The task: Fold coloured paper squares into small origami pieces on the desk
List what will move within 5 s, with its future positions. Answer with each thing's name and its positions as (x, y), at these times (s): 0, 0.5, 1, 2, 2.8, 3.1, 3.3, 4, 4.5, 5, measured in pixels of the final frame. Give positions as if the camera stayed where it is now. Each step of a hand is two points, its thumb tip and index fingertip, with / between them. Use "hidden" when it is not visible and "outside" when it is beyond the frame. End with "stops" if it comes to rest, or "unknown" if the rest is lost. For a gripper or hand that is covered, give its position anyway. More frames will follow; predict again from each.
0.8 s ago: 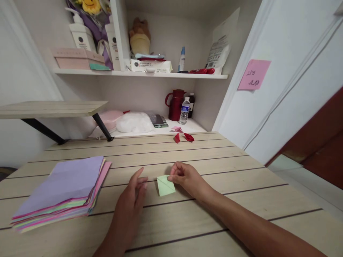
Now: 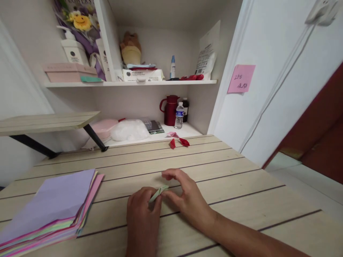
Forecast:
small folded light green paper: (158, 193) (159, 193) (162, 203) (161, 205) (160, 201) (160, 202) (160, 201) (160, 201) (161, 202) (156, 205)
left hand: (159, 195)/(160, 198) (152, 198)/(158, 202) (156, 210)/(161, 212) (151, 209)/(156, 208) (153, 209)/(156, 213) (153, 204)/(154, 210) (154, 203)/(154, 209) (153, 201)/(150, 207) (153, 203)/(150, 206) (138, 212)/(156, 197)
right hand: (165, 192)/(163, 177) (167, 189)/(162, 194) (169, 208)/(169, 214) (169, 207)/(169, 214) (169, 203)/(167, 206) (170, 202)/(167, 205) (166, 203)/(169, 206) (164, 198)/(169, 201) (166, 200)/(166, 196) (163, 201)/(155, 204)

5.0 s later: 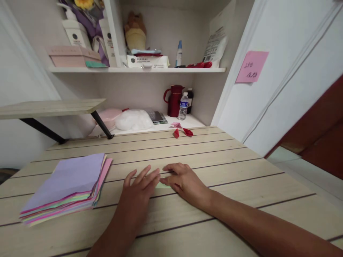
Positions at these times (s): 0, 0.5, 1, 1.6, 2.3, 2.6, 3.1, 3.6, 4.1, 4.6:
small folded light green paper: (162, 185) (168, 184) (168, 183) (167, 183) (168, 182) (168, 183) (168, 175) (168, 166) (168, 168) (168, 174)
left hand: (145, 190)/(162, 179) (147, 206)/(166, 188) (149, 207)/(167, 190) (158, 185)/(162, 184) (161, 186)/(165, 185) (162, 184)/(166, 186) (162, 181)/(164, 190) (167, 177)/(169, 180) (168, 176)/(164, 169) (161, 180)/(166, 180)
right hand: (168, 182)/(161, 185) (175, 187)/(165, 181) (181, 199)/(172, 189) (172, 194)/(169, 180) (171, 191)/(168, 181) (169, 189)/(165, 182) (167, 182)/(167, 188) (170, 165)/(172, 172) (171, 171)/(173, 174) (175, 179)/(171, 177)

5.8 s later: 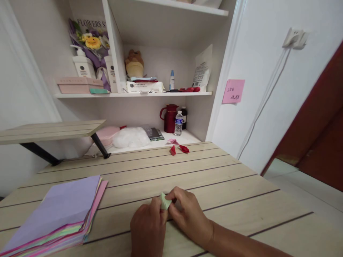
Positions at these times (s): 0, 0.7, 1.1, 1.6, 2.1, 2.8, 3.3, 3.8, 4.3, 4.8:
small folded light green paper: (165, 201) (166, 203) (171, 207) (169, 209) stops
left hand: (157, 205)/(160, 209) (163, 207)/(163, 213) (164, 208)/(166, 214) (163, 215)/(166, 214) (163, 219)/(168, 214) (160, 222)/(173, 215) (160, 227)/(171, 214) (159, 226)/(172, 212) (149, 231)/(171, 217) (144, 234)/(172, 218)
right hand: (173, 205)/(168, 203) (173, 204)/(170, 204) (177, 206)/(170, 204) (177, 205)/(171, 208) (180, 211)/(167, 213) (187, 212)/(170, 210) (182, 223)/(171, 206) (184, 219)/(172, 205) (178, 208)/(171, 207) (179, 213)/(168, 203)

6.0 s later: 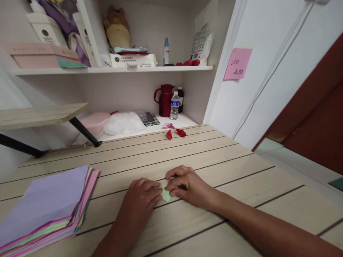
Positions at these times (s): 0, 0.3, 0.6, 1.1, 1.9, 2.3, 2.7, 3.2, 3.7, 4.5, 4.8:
right hand: (170, 194)/(166, 192) (169, 198)/(166, 192) (169, 194)/(166, 193) (170, 193)/(165, 191) (170, 195)/(168, 191) (169, 190)/(170, 190) (165, 192)/(169, 190) (170, 191)/(170, 190) (169, 183)/(170, 188) (169, 184)/(169, 183) (170, 185)/(163, 185)

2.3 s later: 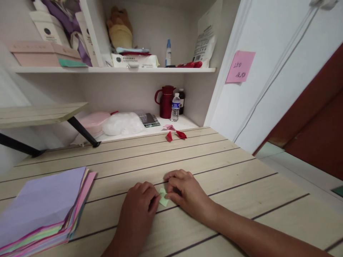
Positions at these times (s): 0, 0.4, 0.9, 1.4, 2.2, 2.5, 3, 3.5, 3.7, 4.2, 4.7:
right hand: (168, 194)/(169, 194) (163, 197)/(168, 194) (169, 196)/(169, 194) (168, 187)/(169, 192) (168, 188)/(169, 187) (169, 189)/(162, 189) (169, 188)/(165, 189) (167, 188)/(166, 190) (170, 188)/(167, 190) (175, 194)/(161, 185) (173, 204)/(162, 191)

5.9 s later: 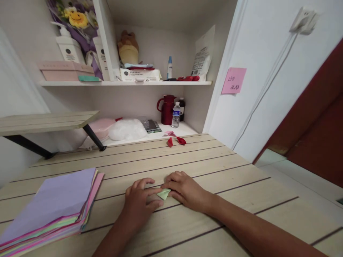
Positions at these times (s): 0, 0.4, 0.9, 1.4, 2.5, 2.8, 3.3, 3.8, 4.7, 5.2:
small folded light green paper: (164, 193) (161, 185) (159, 178) (162, 190) (162, 198) (162, 195) (161, 195) (162, 194) (162, 195) (164, 197)
left hand: (158, 200)/(163, 191) (155, 189)/(161, 191) (159, 184)/(162, 189) (146, 191)/(148, 189) (159, 204)/(163, 198) (157, 201)/(161, 200) (153, 194)/(155, 197) (155, 196)/(156, 197) (152, 201)/(157, 193) (156, 194)/(158, 197)
right hand: (167, 194)/(160, 191) (162, 193)/(163, 193) (161, 182)/(165, 184) (163, 192)/(167, 191) (166, 201)/(166, 203) (167, 198)/(165, 201) (164, 192)/(167, 197) (165, 191)/(165, 194) (166, 192)/(167, 195) (165, 191)/(168, 195)

